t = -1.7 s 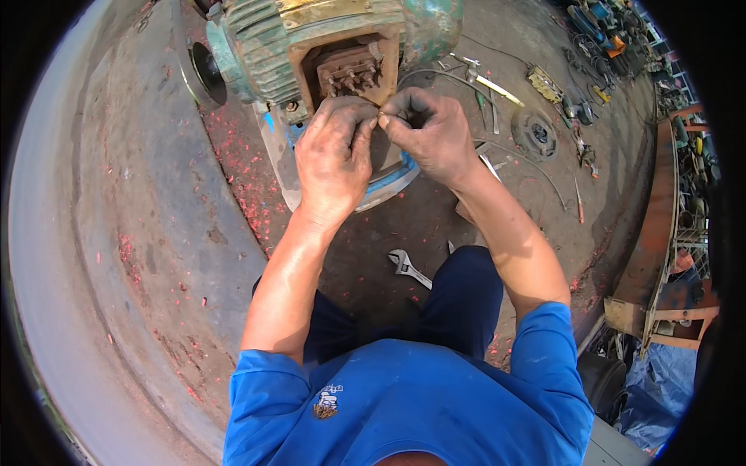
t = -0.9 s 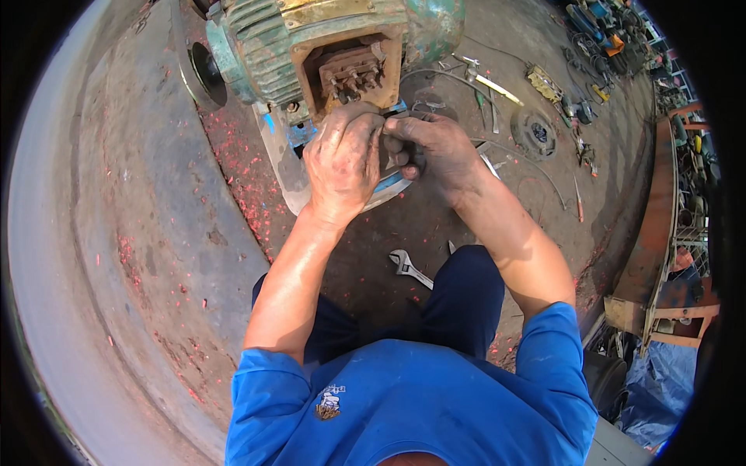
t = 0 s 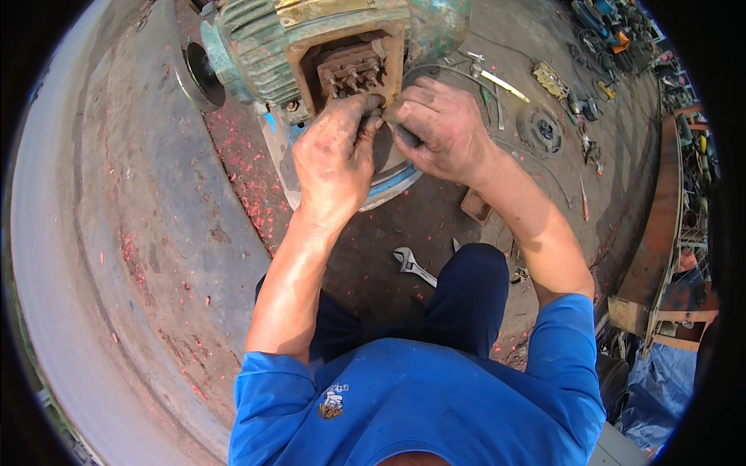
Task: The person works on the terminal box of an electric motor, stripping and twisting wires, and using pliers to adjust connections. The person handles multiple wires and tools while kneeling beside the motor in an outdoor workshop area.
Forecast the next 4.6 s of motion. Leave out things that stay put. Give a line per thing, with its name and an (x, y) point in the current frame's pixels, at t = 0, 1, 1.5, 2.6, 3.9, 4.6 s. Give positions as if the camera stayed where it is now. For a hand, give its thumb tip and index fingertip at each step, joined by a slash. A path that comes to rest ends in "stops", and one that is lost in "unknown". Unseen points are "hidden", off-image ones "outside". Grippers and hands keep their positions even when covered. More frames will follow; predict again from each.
blue wire with copper end: hidden (353, 113) (356, 111) (371, 119) (353, 123) (367, 125)
left hand: (374, 122)/(375, 101) (349, 128)/(344, 113) (360, 133)/(353, 120) (363, 133)/(370, 116) (345, 131)/(349, 120) (355, 132)/(361, 123)
right hand: (399, 129)/(400, 120) (400, 119)/(414, 111) (361, 138)/(363, 109) (393, 130)/(377, 148) (362, 138)/(372, 131) (375, 147)/(380, 135)

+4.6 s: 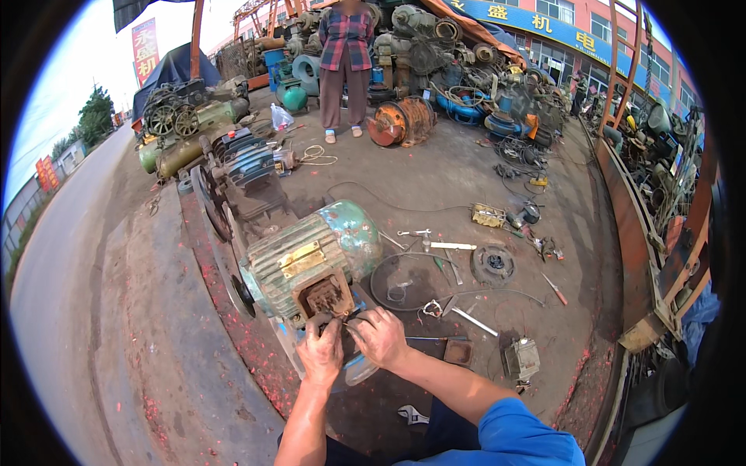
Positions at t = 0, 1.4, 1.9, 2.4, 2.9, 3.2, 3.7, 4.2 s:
left hand: (338, 328)/(339, 321) (340, 329)/(341, 317) (351, 337)/(344, 313) (356, 337)/(342, 312) (351, 335)/(338, 318) (351, 335)/(343, 316) (345, 332)/(344, 315) (343, 329)/(343, 316)
right hand: (352, 334)/(353, 326) (354, 328)/(357, 318) (348, 319)/(352, 324) (351, 317)/(348, 322) (342, 329)/(342, 332) (347, 329)/(348, 328) (349, 323)/(354, 327) (351, 324)/(351, 323)

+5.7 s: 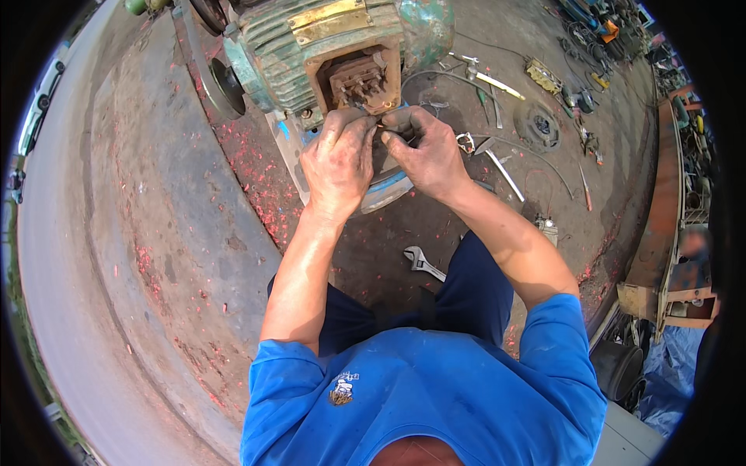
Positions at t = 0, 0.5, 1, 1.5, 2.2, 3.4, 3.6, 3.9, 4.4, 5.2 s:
right hand: (385, 141)/(388, 124) (385, 133)/(383, 130) (385, 130)/(383, 133) (387, 132)/(384, 133) (389, 137)/(390, 132) (386, 124)/(385, 126) (385, 126)/(384, 129) (388, 130)/(389, 127) stops

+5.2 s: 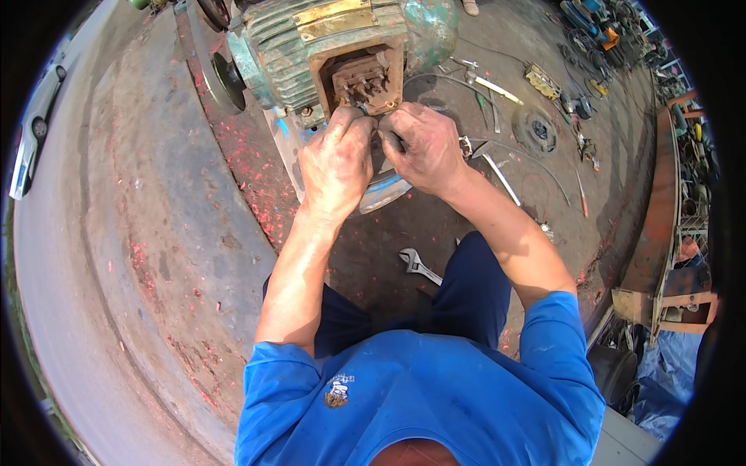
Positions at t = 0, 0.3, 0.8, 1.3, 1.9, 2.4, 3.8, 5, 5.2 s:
dark wire with copper end: hidden hidden hidden hidden (361, 113) (369, 129) (384, 121) stops
left hand: (363, 138)/(372, 123) (368, 130)/(369, 118) (368, 139)/(373, 121) (348, 129)/(334, 104) (359, 125)/(355, 103) (358, 133)/(368, 117) (373, 129)/(380, 115) (376, 130)/(376, 116) (378, 131)/(380, 116)
right hand: (387, 135)/(390, 131) (382, 131)/(379, 130) (380, 135)/(385, 129) (386, 140)/(386, 134) (375, 150)/(373, 118) (376, 154)/(381, 123) (392, 130)/(387, 139) (396, 147)/(397, 129) (395, 134)/(402, 134)

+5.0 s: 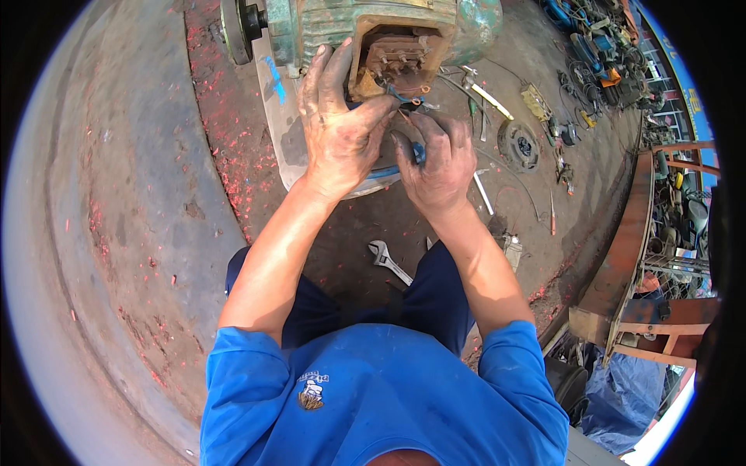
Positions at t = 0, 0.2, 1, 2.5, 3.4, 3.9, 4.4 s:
right hand: (407, 136)/(415, 118) (409, 123)/(416, 124) (407, 117)/(398, 127) (412, 122)/(403, 130) (406, 121)/(416, 116) (396, 119)/(394, 121) (401, 110)/(393, 110)

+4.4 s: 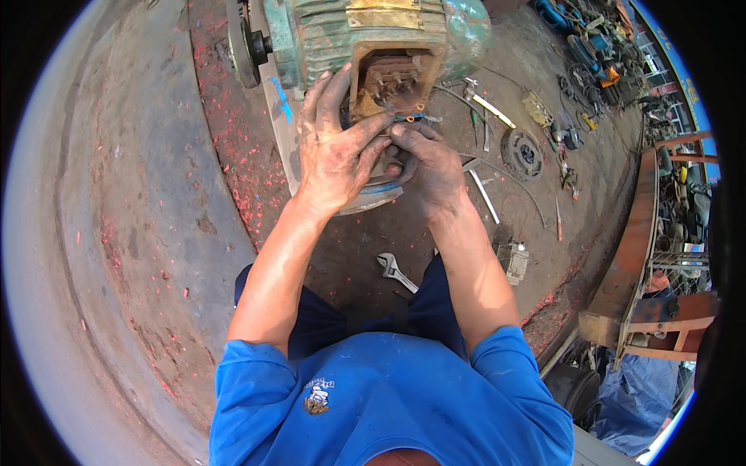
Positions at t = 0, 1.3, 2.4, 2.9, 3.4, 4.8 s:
blue wire with copper end: (400, 118) (400, 118) (396, 117) (387, 118) (386, 111) (390, 124)
dark wire with copper end: (390, 128) (374, 125) (359, 120) (356, 113) (372, 113) (382, 137)
left hand: (381, 142)/(391, 116) (365, 139)/(372, 120) (355, 130)/(351, 117) (348, 122)/(345, 113) (375, 129)/(371, 112) (374, 158)/(373, 145)
right hand: (398, 127)/(391, 127) (379, 142)/(377, 141) (379, 135)/(390, 123) (370, 145)/(379, 132) (377, 148)/(387, 134) (385, 151)/(396, 143)

